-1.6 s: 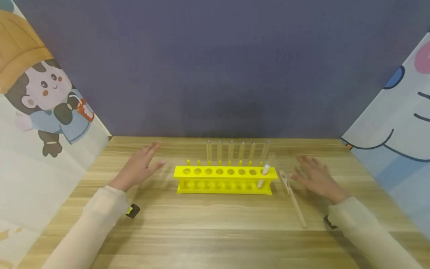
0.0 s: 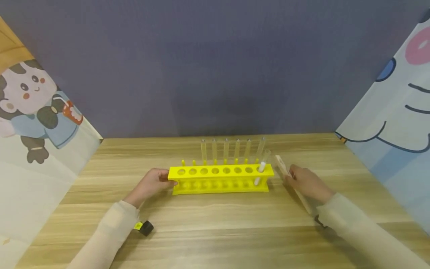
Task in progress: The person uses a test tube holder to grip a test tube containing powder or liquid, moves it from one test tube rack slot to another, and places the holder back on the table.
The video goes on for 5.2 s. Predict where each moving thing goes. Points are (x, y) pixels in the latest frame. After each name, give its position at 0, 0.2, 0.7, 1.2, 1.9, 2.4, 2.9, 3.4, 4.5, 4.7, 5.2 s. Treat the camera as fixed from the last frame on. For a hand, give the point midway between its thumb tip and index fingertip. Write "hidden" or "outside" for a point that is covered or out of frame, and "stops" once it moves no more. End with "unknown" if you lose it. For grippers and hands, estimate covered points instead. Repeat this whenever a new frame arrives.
wooden test tube holder: (294, 185) (294, 176) (296, 161) (298, 150) (300, 146) (298, 147) (295, 151) (292, 152) (289, 155) (288, 156) (285, 158)
right hand: (291, 180) (291, 172) (294, 160) (297, 151) (300, 148) (298, 151) (294, 154) (292, 157) (290, 159) (289, 160) (286, 163)

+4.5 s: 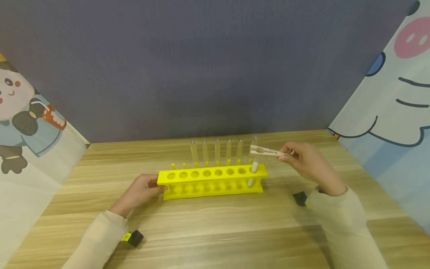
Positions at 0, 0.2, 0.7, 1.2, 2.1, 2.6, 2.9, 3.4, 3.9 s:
wooden test tube holder: (282, 155) (281, 155) (278, 158) (276, 161) (275, 165) (274, 166) (274, 166) (274, 165) (275, 162)
right hand: (283, 159) (282, 160) (279, 163) (277, 166) (276, 170) (276, 172) (275, 172) (274, 171) (276, 167)

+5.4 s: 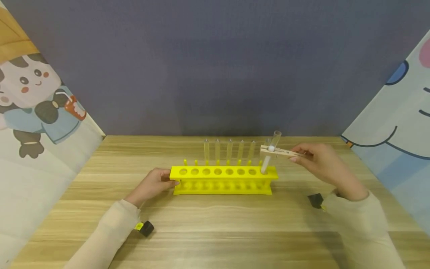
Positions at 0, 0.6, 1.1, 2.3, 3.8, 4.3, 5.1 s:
wooden test tube holder: (294, 154) (293, 151) (286, 152) (280, 156) (274, 167) stops
glass test tube with white powder: (271, 151) (270, 148) (263, 149) (258, 154) (253, 165) stops
right hand: (294, 158) (294, 154) (286, 156) (280, 160) (274, 172) stops

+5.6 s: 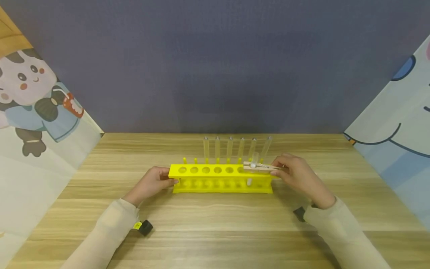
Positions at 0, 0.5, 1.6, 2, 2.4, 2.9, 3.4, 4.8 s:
wooden test tube holder: (274, 168) (275, 167) (277, 161) (278, 159) (279, 157) (280, 156) (279, 155) (285, 159)
right hand: (275, 173) (275, 172) (278, 165) (279, 163) (280, 162) (281, 161) (281, 160) (287, 166)

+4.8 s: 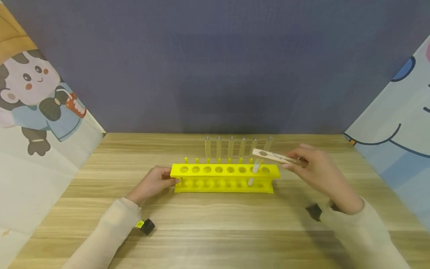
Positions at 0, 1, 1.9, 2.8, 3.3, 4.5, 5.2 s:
wooden test tube holder: (286, 159) (302, 164) (305, 170) (302, 175) (300, 183) (299, 187) (294, 192)
right hand: (287, 166) (303, 170) (306, 172) (304, 176) (299, 183) (297, 185) (293, 190)

